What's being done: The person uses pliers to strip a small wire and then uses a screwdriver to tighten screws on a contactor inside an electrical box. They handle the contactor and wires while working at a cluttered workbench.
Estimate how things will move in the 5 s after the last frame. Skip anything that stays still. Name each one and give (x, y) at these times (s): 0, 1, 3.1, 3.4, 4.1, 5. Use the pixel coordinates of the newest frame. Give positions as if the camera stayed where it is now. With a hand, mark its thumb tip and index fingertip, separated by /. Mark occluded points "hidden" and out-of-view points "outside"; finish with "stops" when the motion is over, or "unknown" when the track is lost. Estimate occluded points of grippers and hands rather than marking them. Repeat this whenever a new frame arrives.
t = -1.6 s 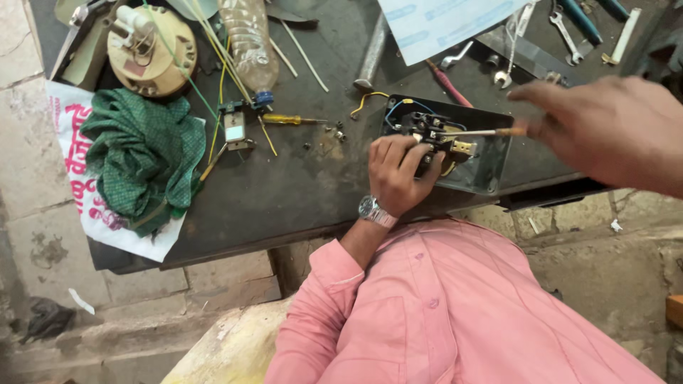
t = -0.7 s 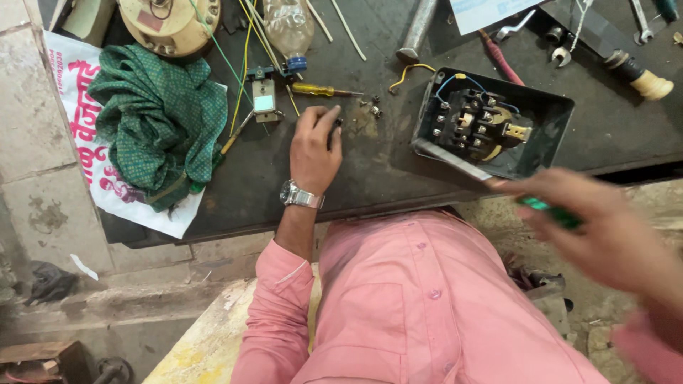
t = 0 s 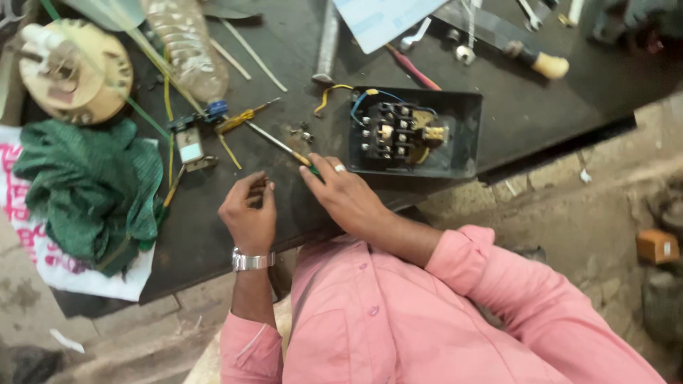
green-handled screwdriver: (296, 156) (314, 129) stops
pliers with red and yellow handles: hidden hidden hidden hidden (277, 65) (289, 180)
white sheet with blue print: (384, 16) outside (351, 41) stops
small metal terminal clip: hidden hidden (257, 167) (231, 202) (160, 228) (205, 187)
left hand: (268, 181)/(263, 174) (267, 199)/(261, 195) (290, 196)/(281, 190) (291, 195)/(279, 187) (244, 207)/(243, 199) (243, 186)/(240, 181)
right hand: (327, 189)/(305, 161) outside unknown

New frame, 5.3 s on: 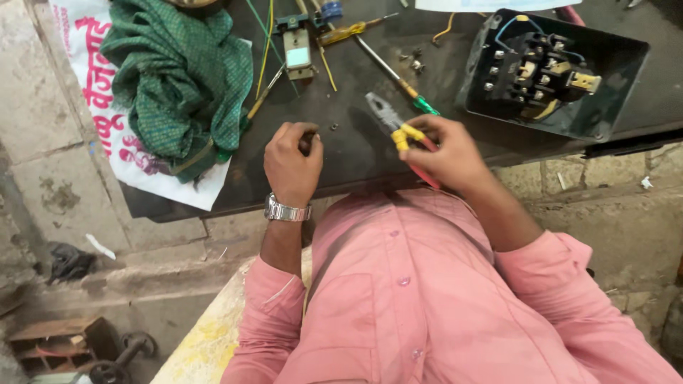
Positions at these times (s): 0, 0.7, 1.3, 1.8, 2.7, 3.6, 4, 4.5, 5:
pliers with red and yellow handles: (403, 135) (380, 152) (339, 153) (342, 150) (349, 164) (357, 167) (358, 166) (363, 170) (376, 162)
small metal terminal clip: (336, 129) (286, 141) (217, 143) (217, 143) (208, 163) (250, 147) (252, 147) (259, 146) (266, 142)
left hand: (316, 137)/(315, 128) (329, 141)/(325, 133) (273, 146)/(264, 133) (276, 148)/(267, 135) (285, 143)/(285, 126) (298, 148)/(299, 138) (299, 151)/(299, 141) (300, 150)/(300, 142) (309, 145)/(304, 131)
right hand: (398, 151)/(398, 124) (381, 172)/(376, 134) (347, 171)/(333, 135) (351, 172)/(338, 131) (347, 188)/(343, 174) (358, 181)/(347, 165) (361, 184)/(351, 174) (360, 186)/(353, 178) (374, 177)/(366, 172)

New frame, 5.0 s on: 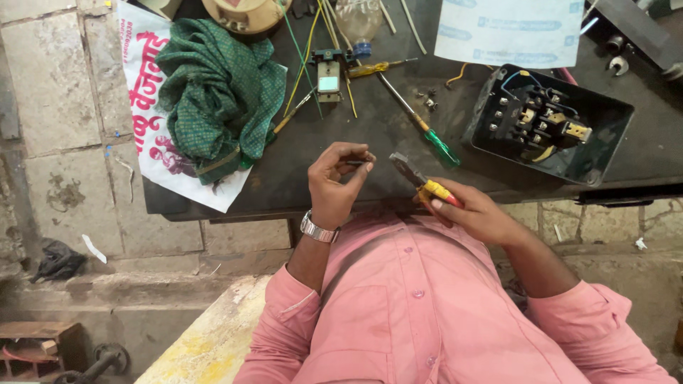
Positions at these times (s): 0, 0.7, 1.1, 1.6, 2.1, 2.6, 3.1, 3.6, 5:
pliers with red and yellow handles: (429, 188) (410, 189) (402, 188) (405, 183) (405, 184) (407, 186) (409, 189) (422, 181) (481, 180)
small metal terminal clip: (372, 159) (367, 158) (357, 158) (356, 155) (357, 154) (363, 151) (373, 154) (381, 147) hidden
small metal terminal screw: (430, 102) (430, 102) (430, 102) (430, 102) (430, 102) (430, 102) (430, 102) (430, 102) (401, 104)
left hand: (368, 165)/(366, 151) (359, 159)/(355, 152) (354, 160)/(354, 155) (355, 154)/(356, 153) (358, 153)/(360, 152) (362, 153)/(363, 152) (366, 156)/(364, 155) (368, 147)/(368, 146) (393, 108)/(392, 101)
right hand: (427, 202)/(417, 197) (411, 203)/(400, 182) (404, 203)/(392, 173) (405, 199)/(392, 163) (406, 200)/(393, 165) (407, 202)/(397, 177) (409, 203)/(400, 187) (418, 193)/(406, 167) (481, 197)/(472, 168)

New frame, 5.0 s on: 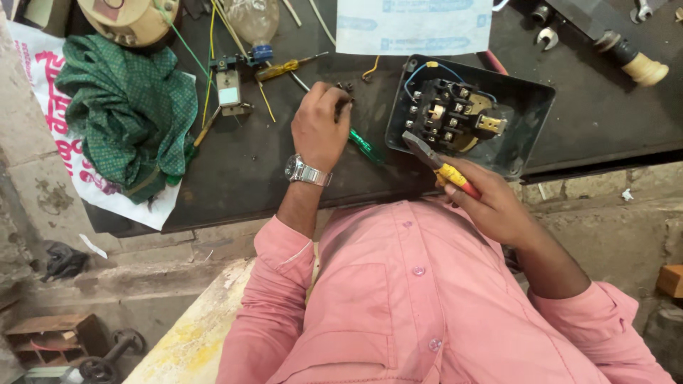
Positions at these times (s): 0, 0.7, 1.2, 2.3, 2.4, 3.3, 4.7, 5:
pliers with red and yellow handles: (447, 172) (441, 174) (433, 175) (431, 177) (431, 178) (430, 176) (432, 167) (433, 169)
small metal terminal screw: (350, 101) (332, 130) (329, 141) (305, 118) hidden hidden hidden hidden
left hand: (349, 104)/(347, 98) (332, 130)/(328, 125) (328, 141)/(323, 137) (305, 126)/(297, 109) (313, 124)/(306, 106) (343, 117)/(347, 102) (362, 88)/(359, 76) (326, 97)/(323, 89)
right hand: (448, 190)/(437, 160) (441, 189)/(431, 160) (435, 191)/(422, 162) (432, 193)/(421, 164) (433, 193)/(421, 163) (430, 192)/(419, 166) (431, 187)/(421, 158) (434, 184)/(423, 155)

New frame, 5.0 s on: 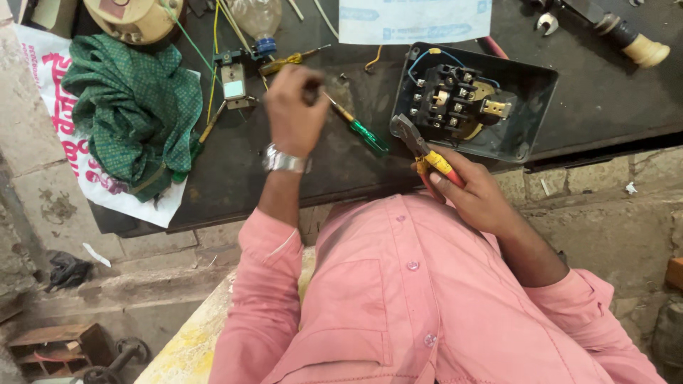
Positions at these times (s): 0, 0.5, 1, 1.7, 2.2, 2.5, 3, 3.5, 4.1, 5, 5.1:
pliers with red and yellow handles: (430, 159) (412, 161) (423, 161) (413, 162) (408, 168) (412, 165) (408, 166) (403, 169) (404, 171) stops
left hand: (321, 89)/(318, 81) (294, 118)/(303, 115) (354, 78)/(351, 72) (310, 109)/(311, 106) (316, 109)/(306, 104) (302, 127)/(296, 128) (320, 143)/(312, 131) (317, 143)/(311, 130) (315, 129)/(306, 122) (321, 151)/(318, 143) (313, 129)/(310, 119)
right hand: (431, 175)/(420, 145) (422, 177)/(406, 154) (429, 176)/(416, 146) (423, 178)/(409, 151) (420, 180)/(406, 153) (422, 178)/(409, 154) (419, 178)/(407, 152) (418, 180)/(408, 155) stops

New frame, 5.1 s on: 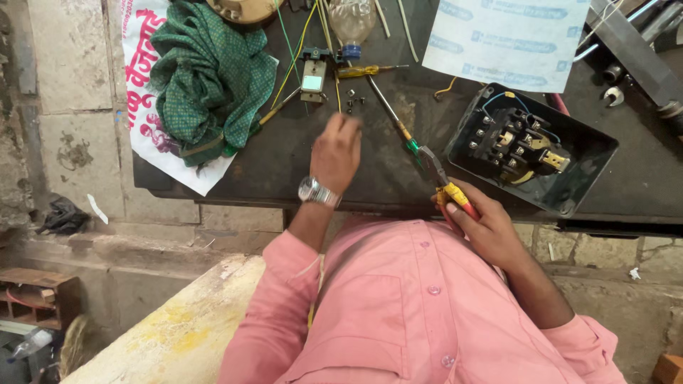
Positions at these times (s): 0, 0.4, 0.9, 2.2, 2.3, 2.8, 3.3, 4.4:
pliers with red and yellow handles: (449, 192) (458, 189) (389, 162) (345, 159) stops
contactor part with pale label: (313, 76) (313, 76) (313, 76) (313, 76) (313, 76) (313, 76) (330, 101) (437, 222)
left hand: (362, 132)/(363, 121) (300, 140)/(297, 132) (319, 146)/(315, 140) (445, 222)/(448, 218) (441, 220)/(447, 220) (345, 136)/(338, 72) (342, 137)/(329, 63) (446, 249)/(415, 181)
right hand: (449, 206)/(442, 180) (451, 206)/(446, 180) (385, 174)/(372, 142) (460, 232)/(458, 215) (454, 231)/(454, 216) (533, 205)/(534, 195) (566, 206)/(567, 198) (495, 210)/(479, 201)

